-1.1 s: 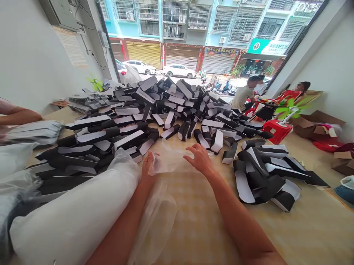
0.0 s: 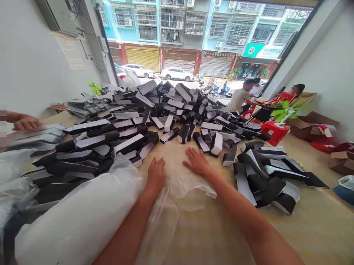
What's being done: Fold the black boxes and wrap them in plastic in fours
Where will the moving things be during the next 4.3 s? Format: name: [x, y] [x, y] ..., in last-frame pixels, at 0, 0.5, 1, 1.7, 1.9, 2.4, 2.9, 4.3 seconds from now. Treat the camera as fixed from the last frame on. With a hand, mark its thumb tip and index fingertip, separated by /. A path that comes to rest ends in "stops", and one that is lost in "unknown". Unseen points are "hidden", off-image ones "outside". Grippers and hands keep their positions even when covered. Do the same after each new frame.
clear plastic bag: [181, 177] [180, 177] [182, 177] [182, 177] [182, 177] [183, 180] [180, 178] [189, 177]
black and white cardboard box piece: hidden hidden [171, 137] [171, 137] [171, 137] [171, 137] [181, 144] [184, 150]
black and white cardboard box piece: [183, 133] [183, 133] [183, 134] [181, 144] [182, 145] [182, 145] [191, 141] [183, 139]
black and white cardboard box piece: [217, 144] [217, 144] [217, 144] [217, 144] [217, 142] [200, 139] [206, 140] [208, 139]
left hand: [163, 169]/[168, 162] [160, 167]/[163, 161] [155, 160]/[161, 161] [164, 162]/[167, 163] [175, 171]/[176, 169] [162, 168]/[166, 167] [159, 169]/[163, 164] [174, 175]/[178, 170]
right hand: [183, 161]/[185, 151] [180, 171]/[180, 160] [180, 136]/[185, 130] [184, 155]/[181, 143] [205, 141]/[208, 135] [199, 143]/[204, 136] [191, 152]/[191, 148] [205, 157]/[198, 155]

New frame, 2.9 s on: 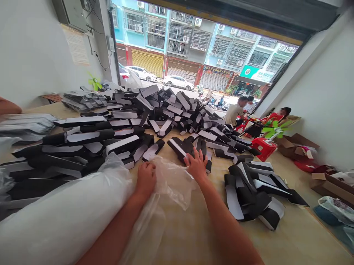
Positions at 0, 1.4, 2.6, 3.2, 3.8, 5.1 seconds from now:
clear plastic bag: [173, 184] [183, 184] [180, 191] stops
black and white cardboard box piece: [177, 149] [178, 156] [175, 156] [172, 158] [165, 162] hidden
black and white cardboard box piece: hidden [192, 150] [192, 150] [192, 150] [190, 155] [186, 160]
black and white cardboard box piece: [186, 148] [179, 145] [179, 145] [179, 145] [179, 145] hidden
left hand: [151, 173]/[156, 168] [166, 180]/[171, 175] [169, 179]/[171, 171] [169, 175]/[164, 160] [150, 160]/[150, 161] unknown
right hand: [185, 159]/[185, 155] [199, 166]/[192, 162] [191, 163]/[191, 167] [187, 167]/[187, 168] [194, 162]/[195, 156] [199, 160]/[196, 166]

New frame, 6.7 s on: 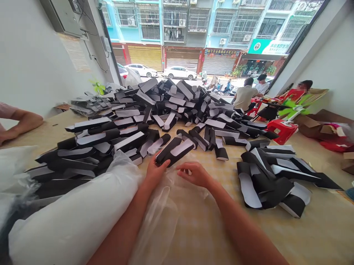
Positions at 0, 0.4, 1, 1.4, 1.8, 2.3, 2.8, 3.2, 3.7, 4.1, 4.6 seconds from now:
black and white cardboard box piece: [168, 151] [165, 150] [177, 152] [176, 150] [178, 150] stops
black and white cardboard box piece: [181, 151] [178, 148] [189, 154] [189, 152] [188, 152] [188, 147] [187, 148] [187, 148] [186, 149] stops
left hand: [170, 160]/[163, 151] [167, 158]/[162, 150] [171, 161]/[170, 157] [173, 163]/[170, 157] [169, 160]/[171, 157] [172, 162]/[174, 157] [173, 163]/[174, 157] [173, 164]/[173, 157] stops
right hand: [180, 173]/[181, 175] [187, 165]/[193, 173] [181, 162]/[181, 157] [183, 161]/[183, 157] [183, 160]/[182, 154] [183, 160]/[188, 152] [182, 161]/[186, 152] [180, 162]/[185, 153] stops

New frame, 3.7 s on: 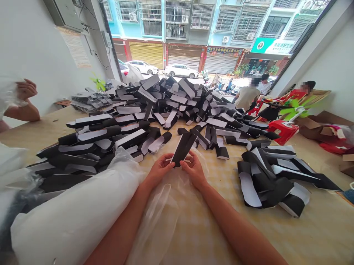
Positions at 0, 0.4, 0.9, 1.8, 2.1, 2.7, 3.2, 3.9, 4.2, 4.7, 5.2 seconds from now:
clear plastic bag: [178, 184] [178, 184] [178, 184] [178, 184] [178, 184] [178, 184] [178, 184] [178, 184] [187, 177] [173, 158] [171, 158]
black and white cardboard box piece: [181, 148] [181, 148] [181, 148] [178, 146] [176, 147] [169, 151] [165, 155] [205, 141] [195, 139] [193, 167] [192, 166]
left hand: [175, 163]/[175, 156] [176, 163]/[174, 156] [175, 163]/[173, 156] [176, 165]/[172, 154] [175, 165]/[172, 153] [169, 158]/[170, 153] [165, 156]/[167, 156] [187, 186]/[187, 172] [183, 182]/[183, 180] [168, 160]/[171, 161] [162, 157]/[164, 153]
right hand: [181, 161]/[186, 151] [180, 161]/[186, 151] [180, 162]/[185, 151] [177, 165]/[183, 157] [177, 165]/[182, 157] [174, 170]/[179, 160] [173, 175]/[174, 164] [200, 150]/[207, 151] [194, 151]/[200, 148] [209, 173]/[204, 167] [207, 174]/[202, 166]

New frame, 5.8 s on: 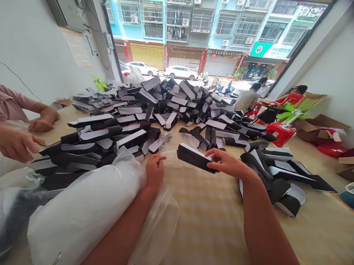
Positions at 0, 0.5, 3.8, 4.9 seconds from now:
clear plastic bag: [171, 158] [171, 162] [186, 164] [192, 166]
black and white cardboard box piece: [196, 158] [184, 156] [165, 152] [165, 152]
left hand: [160, 160]/[166, 159] [165, 161]/[168, 153] [177, 169]/[183, 167] [181, 172]/[183, 172]
right hand: [207, 165]/[205, 159] [199, 167]/[196, 158] unknown

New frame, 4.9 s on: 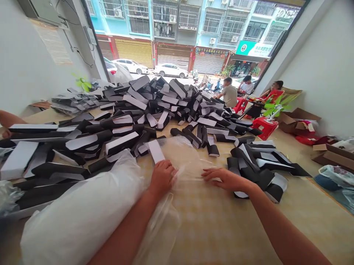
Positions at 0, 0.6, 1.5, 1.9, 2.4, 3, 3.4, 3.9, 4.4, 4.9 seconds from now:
black and white cardboard box piece: hidden hidden [195, 142] [196, 142] [196, 142] [196, 142] [196, 142] [184, 139] [180, 164] [175, 156]
black and white cardboard box piece: hidden hidden hidden [201, 140] [201, 141] [203, 131] [199, 135] [192, 132] [183, 152] [203, 146]
left hand: [175, 172]/[177, 172] [176, 182]/[186, 183] [179, 180]/[182, 180] [179, 179]/[182, 179] [179, 179]/[182, 179] [179, 179]/[182, 176] [179, 179]/[182, 176] [177, 173]/[177, 161] [166, 161]/[163, 155] [158, 159]/[158, 161]
right hand: [209, 184]/[203, 183] [195, 137]/[193, 138] [193, 142]/[194, 140] [195, 151]/[197, 147] [204, 146]/[203, 143] [207, 140]/[207, 136] [198, 147]/[202, 138] [196, 144]/[200, 135] [195, 159]/[192, 147] [207, 156]/[211, 149]

